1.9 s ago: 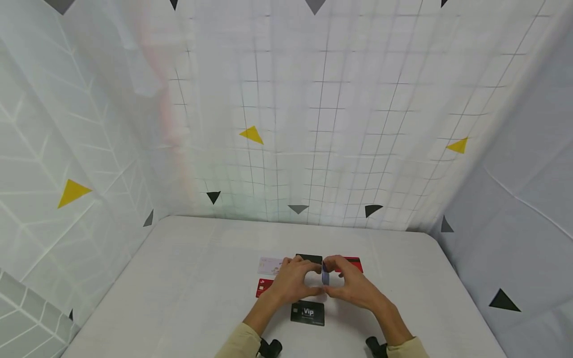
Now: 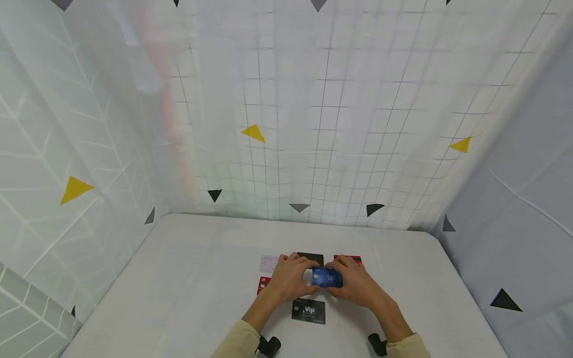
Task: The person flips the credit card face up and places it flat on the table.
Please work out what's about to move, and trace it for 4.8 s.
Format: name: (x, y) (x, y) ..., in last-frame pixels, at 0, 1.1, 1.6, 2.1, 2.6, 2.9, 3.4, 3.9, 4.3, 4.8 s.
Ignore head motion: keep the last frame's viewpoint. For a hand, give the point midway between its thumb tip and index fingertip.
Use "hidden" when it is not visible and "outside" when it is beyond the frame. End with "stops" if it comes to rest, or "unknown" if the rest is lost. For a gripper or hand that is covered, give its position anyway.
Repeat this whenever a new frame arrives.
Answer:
left hand: (325, 277) (325, 283) (325, 284) (325, 285) (325, 285) (325, 284) (327, 281) (334, 264) (340, 261) (341, 263)
right hand: (332, 279) (333, 285) (333, 287) (333, 287) (333, 288) (333, 288) (334, 283) (347, 267) (360, 260) (362, 263)

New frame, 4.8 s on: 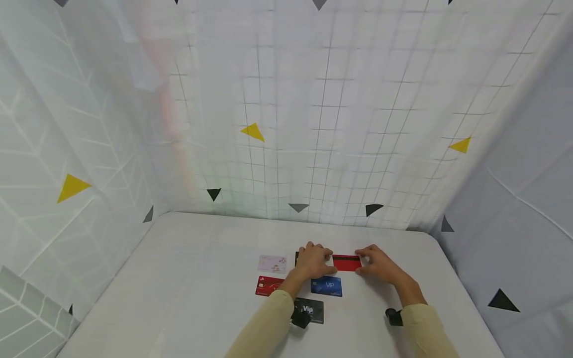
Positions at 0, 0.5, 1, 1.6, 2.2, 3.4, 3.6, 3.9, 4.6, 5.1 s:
right hand: (360, 263) (363, 267) (362, 267) (363, 267) (360, 265) (358, 264) (358, 262) (358, 259) (353, 253) (352, 252)

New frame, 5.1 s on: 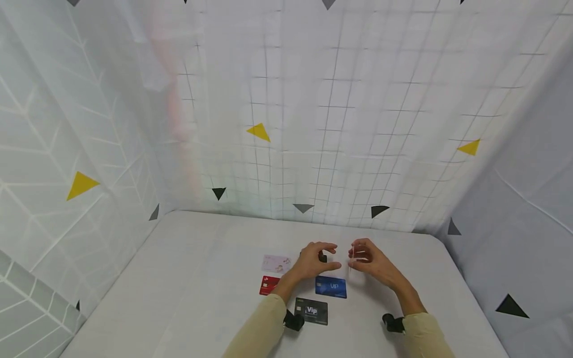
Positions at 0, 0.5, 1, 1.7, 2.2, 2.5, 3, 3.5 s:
right hand: (356, 254) (350, 256) (350, 260) (352, 260) (357, 261) (358, 260) (358, 264) (359, 268)

